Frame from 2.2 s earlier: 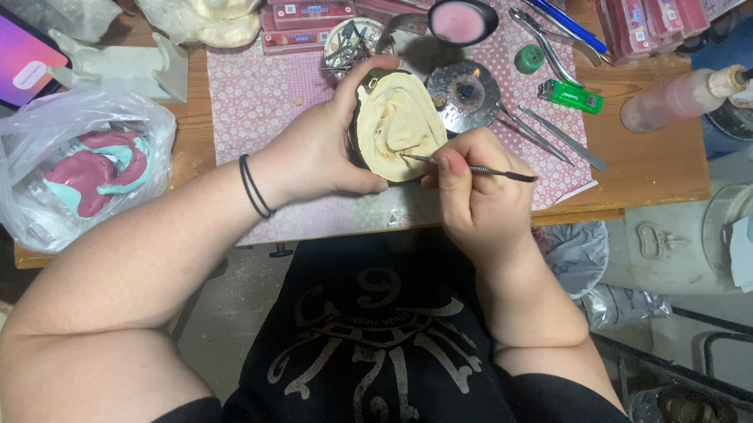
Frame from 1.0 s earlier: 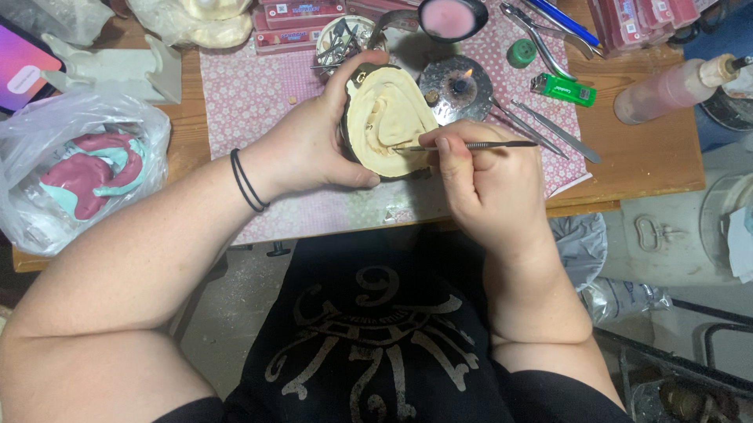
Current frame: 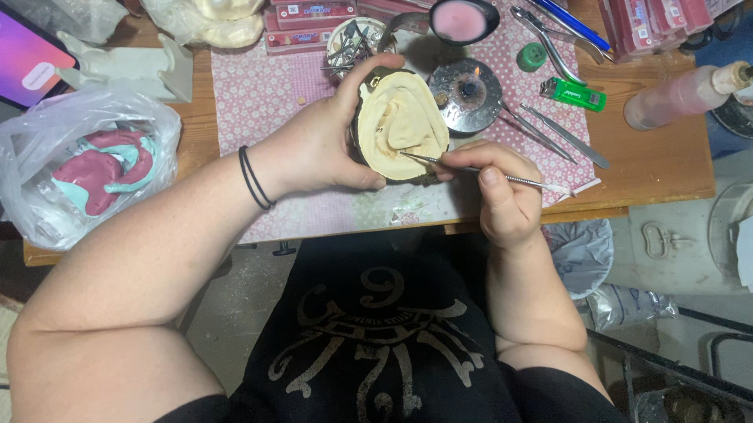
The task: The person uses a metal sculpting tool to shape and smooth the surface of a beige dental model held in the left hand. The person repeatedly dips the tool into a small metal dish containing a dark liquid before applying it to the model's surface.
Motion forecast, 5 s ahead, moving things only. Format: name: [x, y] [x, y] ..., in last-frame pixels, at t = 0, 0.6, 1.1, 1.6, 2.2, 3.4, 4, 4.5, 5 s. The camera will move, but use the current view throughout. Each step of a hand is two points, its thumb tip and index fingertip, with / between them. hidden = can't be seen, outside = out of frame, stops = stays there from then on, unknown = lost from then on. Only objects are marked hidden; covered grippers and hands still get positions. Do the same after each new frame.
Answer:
metal sculpting tool: [482, 173] [488, 169] [580, 136] [552, 121] stops
right hand: [483, 171]/[448, 161] [489, 163]/[458, 159] [576, 115]/[542, 113] [571, 113]/[531, 99] [578, 111]/[539, 101] stops

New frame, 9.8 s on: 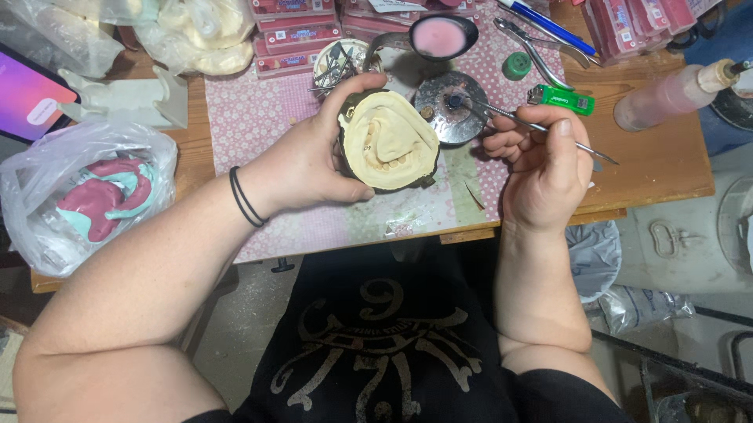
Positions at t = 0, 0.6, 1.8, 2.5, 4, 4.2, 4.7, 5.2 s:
metal sculpting tool: [539, 128] [539, 128] [542, 144] [465, 194] [437, 182] [444, 185] [446, 170] [452, 166]
right hand: [560, 122]/[525, 113] [561, 121]/[526, 114] [572, 141]/[532, 129] [478, 195]/[462, 188] [412, 171]/[406, 179] [418, 174]/[411, 193] [426, 157]/[410, 164] [429, 152]/[419, 168]

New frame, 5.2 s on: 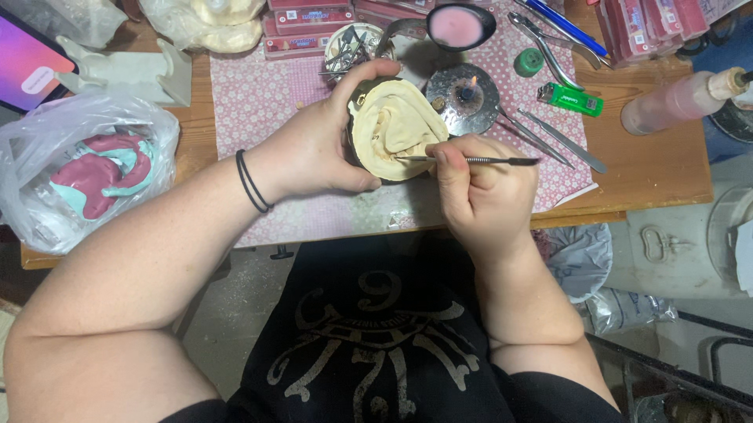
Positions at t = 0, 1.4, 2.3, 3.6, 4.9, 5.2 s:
metal sculpting tool: [467, 160] [489, 181] [494, 178] [550, 126] stops
right hand: [446, 145]/[432, 161] [483, 174]/[452, 169] [493, 170]/[466, 174] [576, 119]/[538, 109] [577, 119]/[541, 107] [583, 120]/[542, 108]

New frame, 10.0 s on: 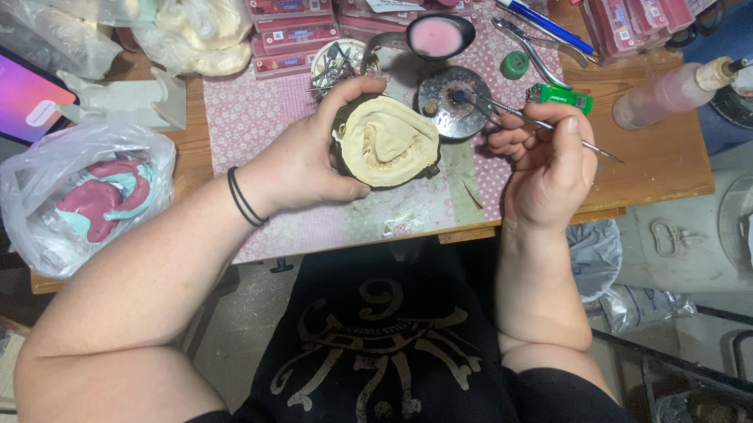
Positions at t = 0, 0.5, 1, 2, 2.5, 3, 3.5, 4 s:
metal sculpting tool: [544, 125] [544, 124] [541, 125] [542, 124] [541, 125] [541, 125] [542, 123] [516, 174]
right hand: [571, 119]/[533, 112] [570, 118]/[532, 112] [568, 119]/[533, 111] [567, 119]/[532, 111] [569, 118]/[532, 111] [569, 119]/[532, 112] [567, 118]/[532, 110] [541, 164]/[511, 163]

